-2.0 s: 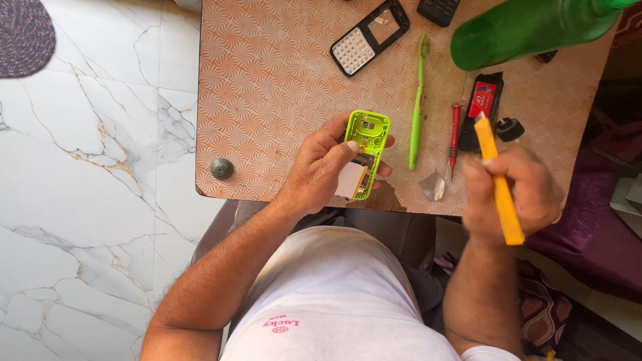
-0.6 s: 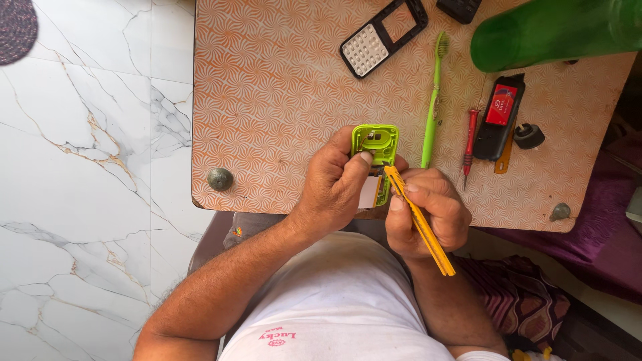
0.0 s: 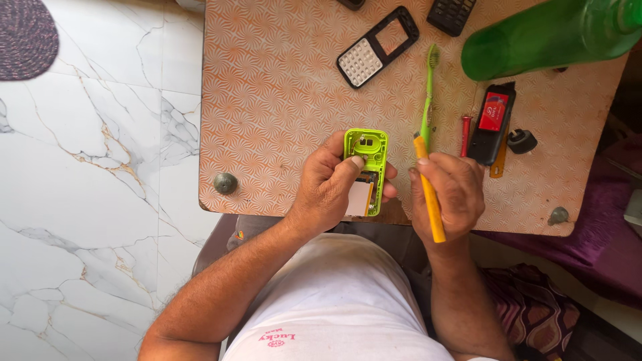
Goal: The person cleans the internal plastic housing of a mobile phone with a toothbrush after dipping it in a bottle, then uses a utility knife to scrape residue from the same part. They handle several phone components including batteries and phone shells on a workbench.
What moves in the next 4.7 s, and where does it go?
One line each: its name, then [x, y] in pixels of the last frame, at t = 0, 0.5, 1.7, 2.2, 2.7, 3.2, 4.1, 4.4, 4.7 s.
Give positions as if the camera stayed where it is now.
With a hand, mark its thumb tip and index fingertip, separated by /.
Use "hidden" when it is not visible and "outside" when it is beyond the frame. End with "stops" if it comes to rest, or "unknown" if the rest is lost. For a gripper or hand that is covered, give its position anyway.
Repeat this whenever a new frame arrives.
lime green phone housing: [365, 171] [364, 173] [365, 173] [364, 171] [365, 171] [363, 168] [357, 160] stops
yellow utility knife: [429, 189] [406, 182] [385, 204] [385, 204] [385, 204] [385, 204] [420, 196] [419, 227] [403, 210]
red precision screwdriver: [464, 142] [464, 142] [473, 153] [407, 223] [389, 218] [454, 191] [440, 139] stops
left hand: [358, 157]/[375, 144] [356, 164]/[377, 144] [362, 169]/[380, 144] [359, 157]/[378, 142] [359, 156]/[377, 143] [361, 155]/[377, 140] [350, 143]/[366, 130] [354, 145]/[371, 133] [353, 151]/[370, 130]
right hand: [411, 166]/[424, 162] [397, 179]/[396, 157] [467, 172]/[479, 149] [394, 208]/[406, 201] [373, 198]/[391, 198] [441, 173]/[453, 169] [432, 189]/[423, 167] [390, 196]/[397, 189] [384, 186]/[400, 179]

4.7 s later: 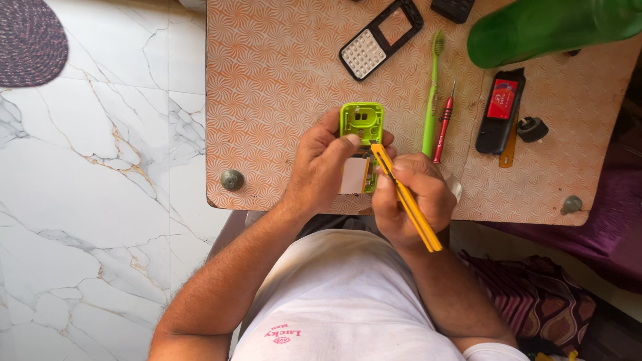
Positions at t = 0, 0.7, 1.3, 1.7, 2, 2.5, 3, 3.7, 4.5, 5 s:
lime green phone housing: [361, 146] [370, 149] [375, 164] stops
yellow utility knife: [405, 197] [401, 201] [408, 213] [404, 211] [404, 211] [401, 211] [396, 213] [395, 213] stops
left hand: [355, 140]/[371, 119] [364, 146]/[379, 111] [371, 160]/[384, 138] [372, 162]/[384, 139] [372, 162]/[385, 138] [372, 161]/[385, 140] [372, 163]/[384, 141] [372, 164]/[385, 141] [378, 170]/[383, 142] [381, 172]/[385, 145]
right hand: [385, 173]/[402, 165] [384, 179]/[400, 176] [390, 192]/[404, 187] [386, 189]/[401, 186] [387, 189]/[401, 186] [385, 187]/[398, 186] [384, 188]/[393, 187] [384, 186]/[392, 187] [383, 189]/[392, 188] [384, 192]/[394, 192]

